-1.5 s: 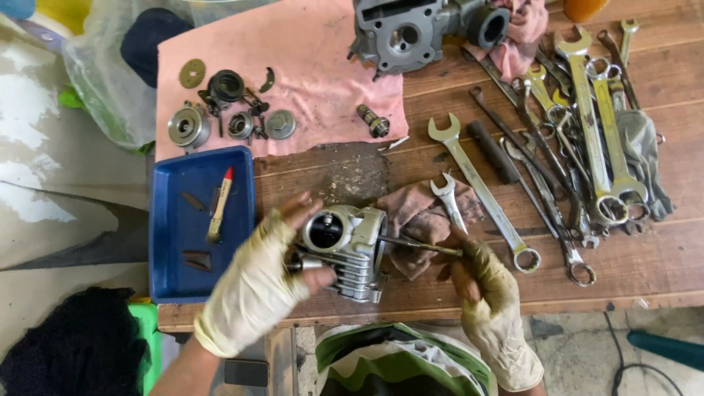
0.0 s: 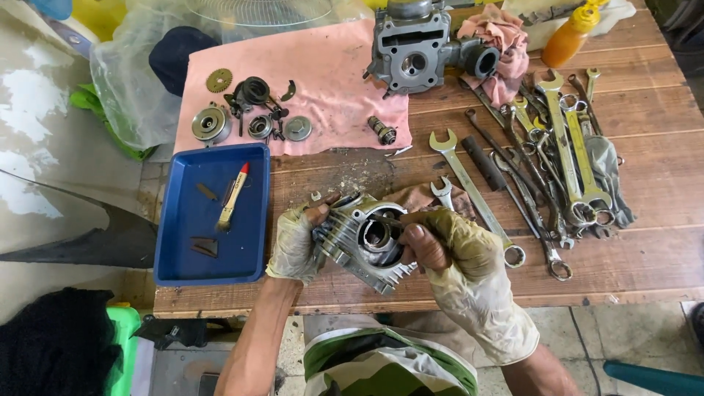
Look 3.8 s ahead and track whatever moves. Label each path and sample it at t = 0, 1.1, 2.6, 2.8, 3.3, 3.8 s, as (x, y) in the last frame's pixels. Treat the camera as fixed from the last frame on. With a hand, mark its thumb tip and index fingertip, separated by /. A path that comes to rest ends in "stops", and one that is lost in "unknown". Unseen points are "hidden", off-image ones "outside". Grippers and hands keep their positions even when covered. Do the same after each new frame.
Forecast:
silver finned cylinder head: (363, 241) (373, 256) (381, 256) stops
long dark bolt: (396, 224) (414, 263) (426, 254) (425, 260) (413, 249) (414, 249)
short silver open-end wrench: (447, 202) (454, 219) (442, 287) (448, 286) (464, 284) (450, 277)
left hand: (328, 206)/(338, 193) (335, 223)/(347, 200) (339, 229)/(352, 215) stops
right hand: (414, 229)/(401, 233) (461, 268)/(468, 248) (466, 339)/(473, 324) (491, 344)/(497, 351) (474, 331)/(488, 318) (460, 333)/(461, 317)

